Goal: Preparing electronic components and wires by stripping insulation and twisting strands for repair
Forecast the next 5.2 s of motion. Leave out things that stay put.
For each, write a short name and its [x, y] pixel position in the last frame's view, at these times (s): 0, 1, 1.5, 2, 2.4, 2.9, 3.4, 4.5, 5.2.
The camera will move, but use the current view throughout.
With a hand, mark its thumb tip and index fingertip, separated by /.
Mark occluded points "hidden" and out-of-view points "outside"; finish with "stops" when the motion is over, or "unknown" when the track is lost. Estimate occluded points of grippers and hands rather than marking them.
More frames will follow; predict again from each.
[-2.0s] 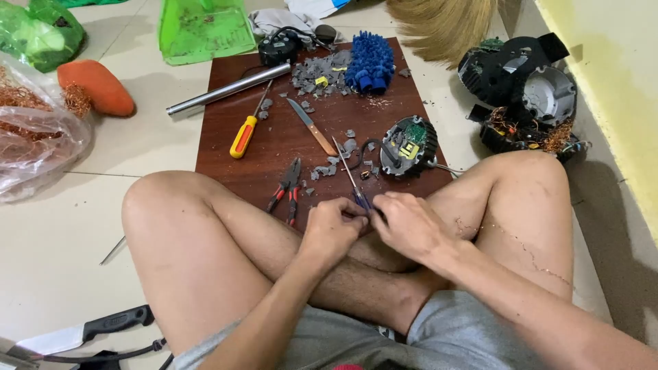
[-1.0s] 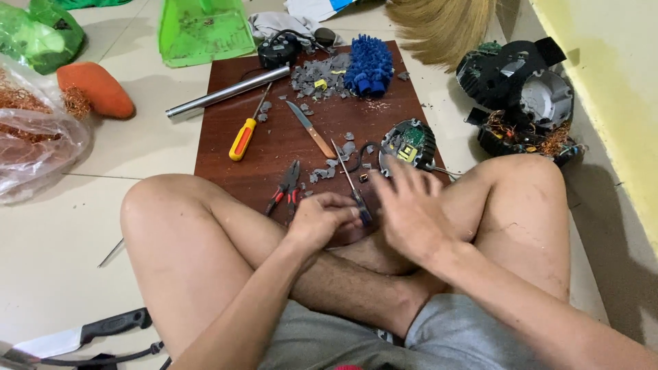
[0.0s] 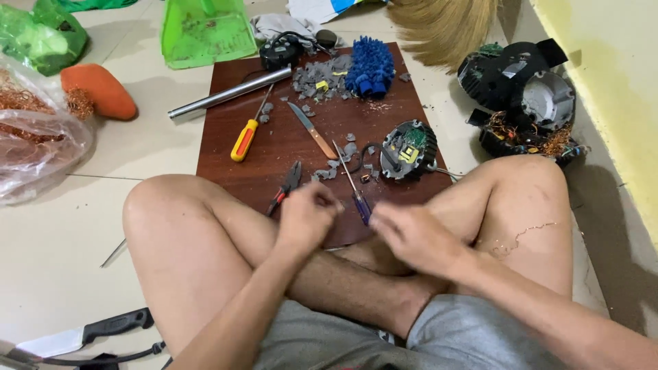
thin copper wire: [511, 242] [492, 191] [467, 185] [446, 180] hidden hidden hidden [435, 211] [454, 188]
small wire coil bobbin: [338, 208] [349, 213] [348, 216] [348, 219] [354, 204] [349, 219] hidden [352, 214] [367, 222]
left hand: [339, 210]/[335, 205] [350, 217]/[349, 210] [356, 232]/[357, 225] [348, 224]/[347, 215] [347, 205]/[338, 201] [354, 222]/[353, 214] [374, 226]/[364, 218] [353, 220]/[350, 210] [363, 223]/[369, 218]
right hand: [378, 227]/[380, 228] [362, 220]/[362, 220] [371, 214]/[368, 214] [390, 188]/[397, 191] [362, 220]/[367, 227] [367, 207]/[369, 214] [397, 191]/[404, 198] [369, 221]/[367, 223] [389, 190]/[389, 197]

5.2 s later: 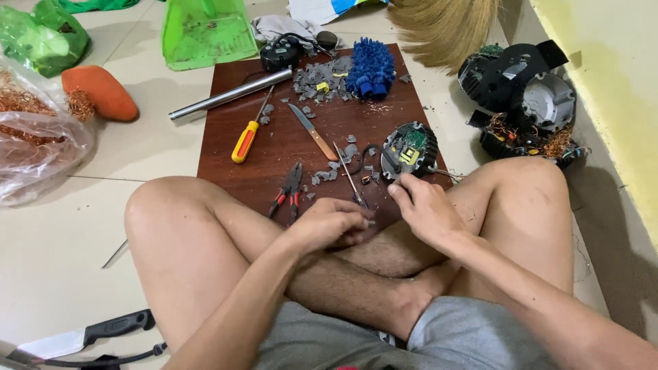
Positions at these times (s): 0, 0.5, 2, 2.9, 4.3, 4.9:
thin copper wire: [458, 190] [463, 209] [434, 205] [376, 200] hidden [445, 215]
small wire coil bobbin: [370, 222] [353, 217] [354, 204] [361, 219] [332, 193] [334, 193]
left hand: [367, 223]/[372, 218] [354, 217]/[361, 209] [349, 204]/[346, 198] [359, 219]/[360, 233] [330, 190]/[328, 203] [330, 193]/[335, 193]
right hand: [393, 190]/[392, 198] [397, 196]/[395, 204] [360, 203]/[357, 201] [375, 194]/[374, 201] [433, 145]/[437, 144] [463, 174]/[478, 172]

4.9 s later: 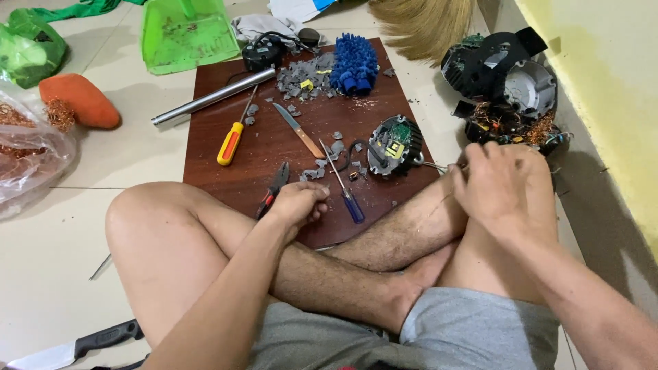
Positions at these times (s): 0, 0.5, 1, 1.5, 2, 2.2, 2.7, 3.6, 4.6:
thin copper wire: [437, 211] [387, 268] [384, 266] [385, 267] [384, 263] [382, 263] [372, 224] [407, 294] hidden
small wire coil bobbin: [326, 192] [347, 198] [357, 210] [362, 209] [355, 212] [357, 209] hidden hidden [336, 204]
left hand: [322, 192]/[327, 193] [342, 202]/[343, 199] [355, 212]/[357, 214] [361, 210]/[357, 213] [353, 209]/[355, 210] [354, 208]/[354, 206] [339, 198]/[339, 199] [362, 233]/[361, 232] [331, 199]/[334, 203]
right hand: [454, 169]/[468, 166] [354, 200]/[346, 190] [360, 216]/[355, 208] [364, 211]/[358, 202] [359, 217]/[358, 203] [362, 211]/[358, 204] [362, 214]/[359, 205] [401, 206]/[412, 194] [349, 214]/[367, 180]

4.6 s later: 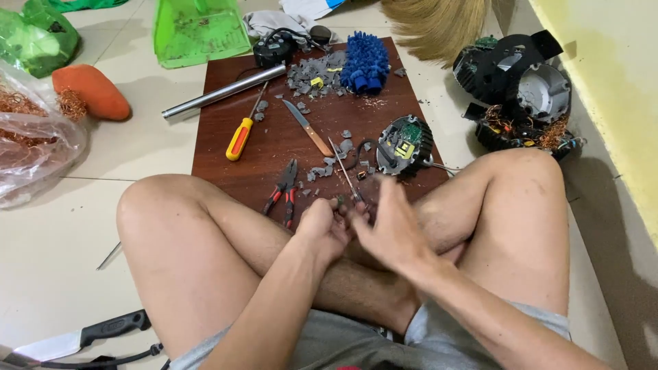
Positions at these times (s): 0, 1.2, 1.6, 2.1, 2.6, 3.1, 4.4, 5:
thin copper wire: hidden [357, 288] [324, 200] [377, 236] [387, 257] [385, 249] [385, 198] hidden
left hand: [335, 197]/[338, 201] [354, 190]/[355, 214] [281, 172]/[286, 188] [353, 189]/[359, 213] [332, 194]/[334, 210] [361, 188]/[359, 201] [358, 173]/[334, 190] [350, 163]/[376, 180]
right hand: [354, 212]/[372, 179] [339, 238]/[358, 193] [345, 212]/[362, 222] [411, 128]/[411, 153] [339, 234]/[352, 226] [363, 205]/[349, 218] [408, 164]/[400, 171] [357, 175]/[362, 204]

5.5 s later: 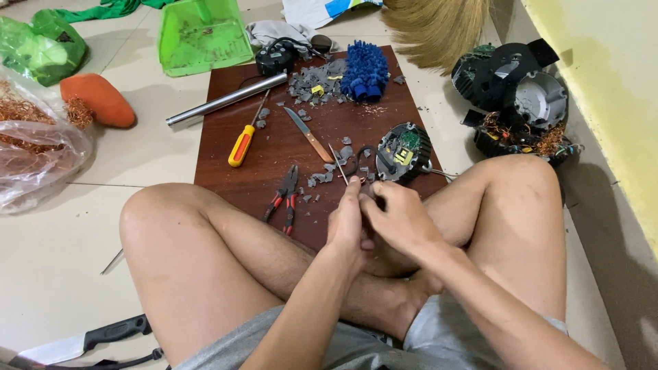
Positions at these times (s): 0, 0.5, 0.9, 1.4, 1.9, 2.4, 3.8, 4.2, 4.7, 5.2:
round motor housing with circuit board: [404, 153] [404, 153] [404, 153] [404, 153] [404, 153] [404, 153] [400, 169] [393, 172] [398, 172] [400, 173]
thin copper wire: hidden hidden [356, 195] [419, 175] [469, 159] hidden hidden hidden hidden hidden
left hand: [356, 180]/[365, 199] [366, 185]/[371, 201] [342, 180]/[376, 189] [436, 178]/[416, 199] [395, 203]/[386, 205] [353, 225]/[345, 225] [352, 206]/[359, 208] [357, 193]/[362, 196] [355, 207]/[360, 204] [348, 193]/[354, 198]
right hand: [360, 196]/[368, 202] [367, 190]/[358, 183] [354, 204]/[355, 204] [425, 168]/[418, 188] [488, 155]/[474, 147] [548, 111]/[508, 109] [401, 168]/[413, 142] [394, 170]/[402, 143] [399, 169]/[407, 143] [399, 171]/[405, 144]

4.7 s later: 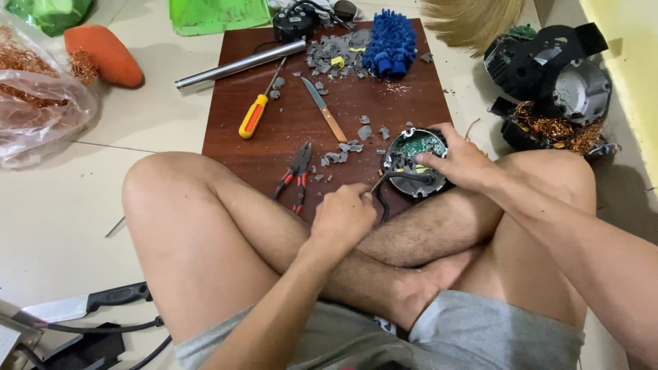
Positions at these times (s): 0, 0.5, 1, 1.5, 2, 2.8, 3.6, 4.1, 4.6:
left hand: [366, 196]/[371, 193] [358, 180]/[365, 186] [383, 201]/[390, 195] [367, 188]/[371, 188] [359, 183]/[360, 182] [372, 195]/[377, 193] [379, 187]/[383, 183] [378, 193]/[383, 191] [384, 210]/[386, 198]

